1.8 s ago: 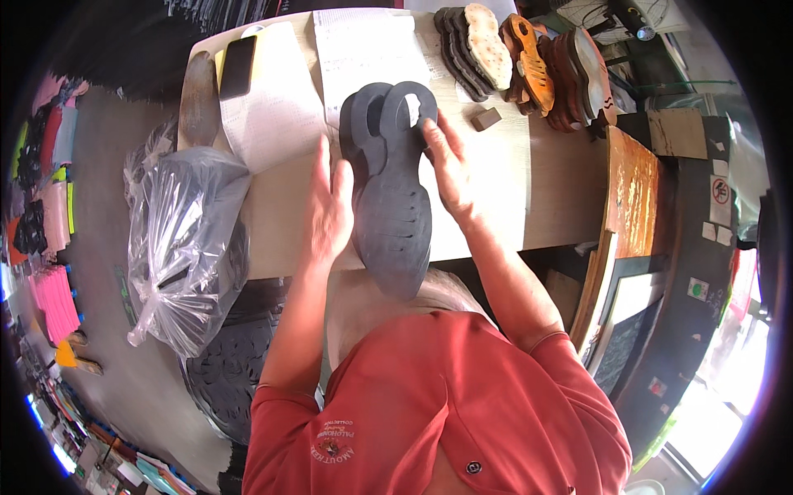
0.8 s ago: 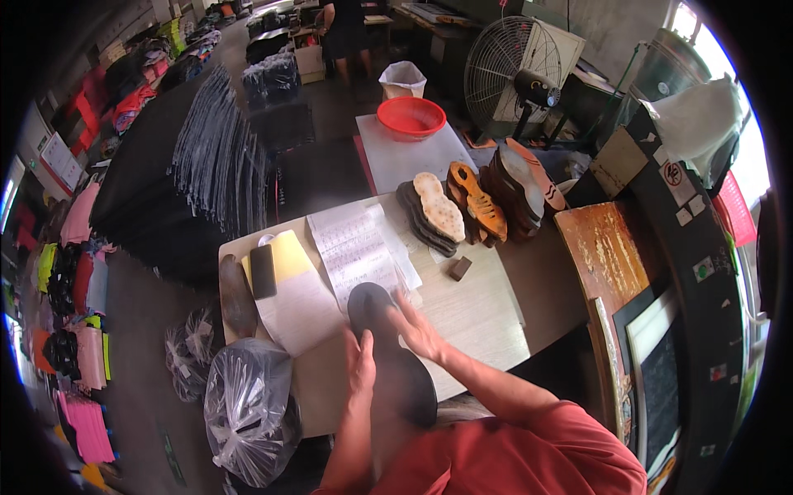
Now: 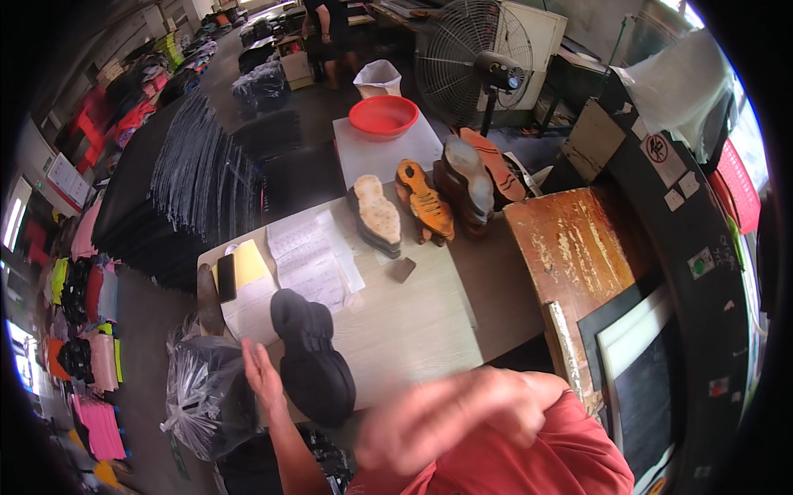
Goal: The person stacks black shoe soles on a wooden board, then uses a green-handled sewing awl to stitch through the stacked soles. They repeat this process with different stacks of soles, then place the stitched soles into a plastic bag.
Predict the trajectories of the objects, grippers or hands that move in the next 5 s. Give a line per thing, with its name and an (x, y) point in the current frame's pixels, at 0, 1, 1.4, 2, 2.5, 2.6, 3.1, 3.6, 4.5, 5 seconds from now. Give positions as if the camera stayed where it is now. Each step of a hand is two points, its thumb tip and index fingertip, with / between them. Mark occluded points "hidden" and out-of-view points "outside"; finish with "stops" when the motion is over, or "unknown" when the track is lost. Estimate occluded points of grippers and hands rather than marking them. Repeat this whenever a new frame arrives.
clear plastic bag: (679, 89) (679, 89) (679, 89) (661, 84) (455, 263) (451, 272) (454, 345) (415, 385) outside (346, 492)
left hand: (258, 345)/(246, 337) (401, 305)/(397, 288) (424, 310)/(419, 296) (449, 307)/(446, 296) (452, 295)/(460, 287) (446, 311)/(454, 303) (439, 379)/(447, 366) (357, 442)/(363, 441) outside outside
right hand: (517, 429)/(387, 443) (637, 139)/(636, 136) (671, 129)/(671, 123) (645, 96)/(647, 97) (467, 339)/(468, 334) (477, 319)/(475, 315) (461, 312)/(443, 296) (484, 273)/(486, 248) (394, 438)/(403, 431) (370, 450)/(371, 449)

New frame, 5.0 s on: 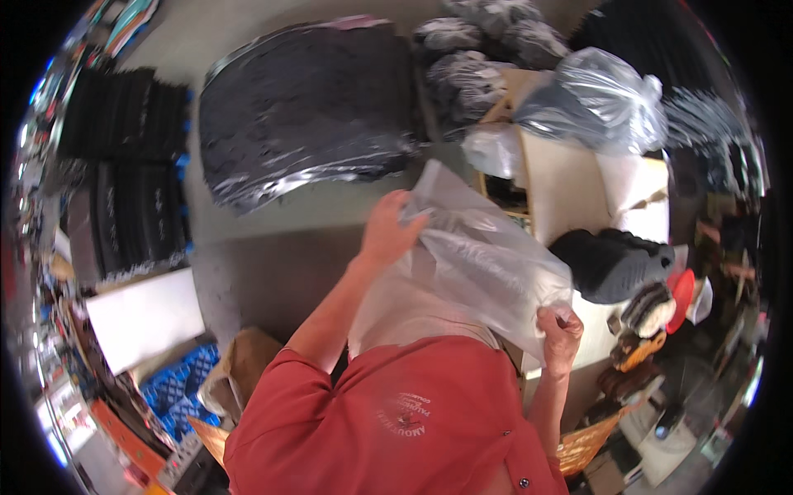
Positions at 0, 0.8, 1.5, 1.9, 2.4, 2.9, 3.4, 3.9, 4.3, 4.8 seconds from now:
clear plastic bag: (477, 266) (462, 239) (506, 243) (521, 248) (517, 265) (503, 293) (517, 310) (579, 306) (659, 332) (649, 296)
left hand: (427, 216)/(411, 194) (377, 232)/(372, 257) (447, 227)/(464, 216) (423, 264)/(443, 248) (437, 263)/(445, 255) (445, 270)/(455, 264) (439, 297)/(455, 294) (531, 221)/(548, 218) (598, 305)/(615, 275) (632, 266)/(628, 265)
right hand: (536, 312)/(539, 316) (577, 225)/(573, 226) (512, 306)/(525, 291) (565, 302)/(563, 291) (547, 345)/(554, 318) (531, 374)/(532, 360) (574, 386)/(570, 368) (590, 385)/(602, 368) (677, 347)/(680, 330) (678, 317)/(679, 310)

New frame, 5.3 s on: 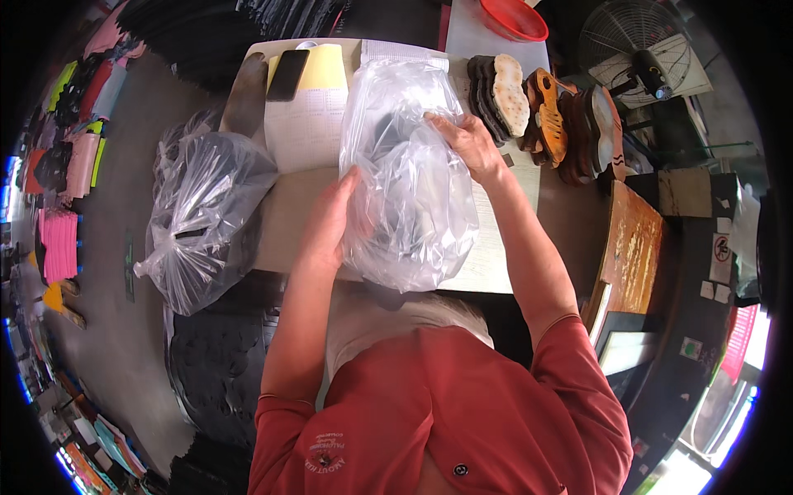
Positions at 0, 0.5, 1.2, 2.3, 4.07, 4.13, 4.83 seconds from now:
clear plastic bag: (406, 179) (399, 182) (399, 197) (404, 220) (400, 221) (400, 220) (409, 224)
left hand: (355, 172)/(367, 174) (342, 172)/(358, 183) (343, 221)/(351, 215) (367, 311)/(367, 304) (366, 298)/(362, 294) (362, 290)/(362, 285) (366, 154)/(365, 164)
right hand: (438, 136)/(429, 123) (434, 134)/(430, 131) (445, 221)/(438, 209) (419, 267)/(411, 262) (425, 306)/(433, 306) (425, 304)/(432, 306) (459, 161)/(440, 156)

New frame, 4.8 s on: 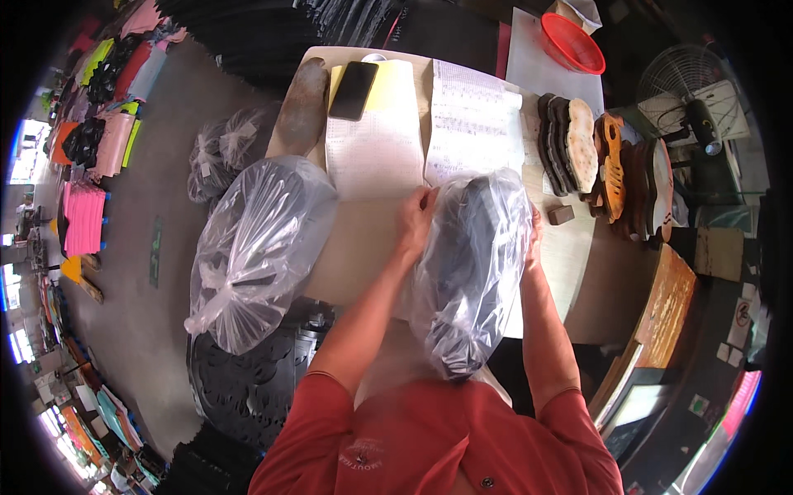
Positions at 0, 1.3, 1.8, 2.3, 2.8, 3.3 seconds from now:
clear plastic bag: (470, 270) (466, 279) (450, 265) (446, 262) (446, 261) (449, 266)
left hand: (436, 192)/(431, 201) (421, 250)/(421, 242) (418, 331)/(420, 296) (424, 344)/(429, 321) (406, 346)/(414, 327) (419, 346)/(425, 325)
right hand: (527, 212)/(505, 201) (476, 261)/(475, 252) (467, 313)/(467, 294) (438, 345)/(436, 322) (422, 333)/(421, 320) (429, 333)/(429, 325)

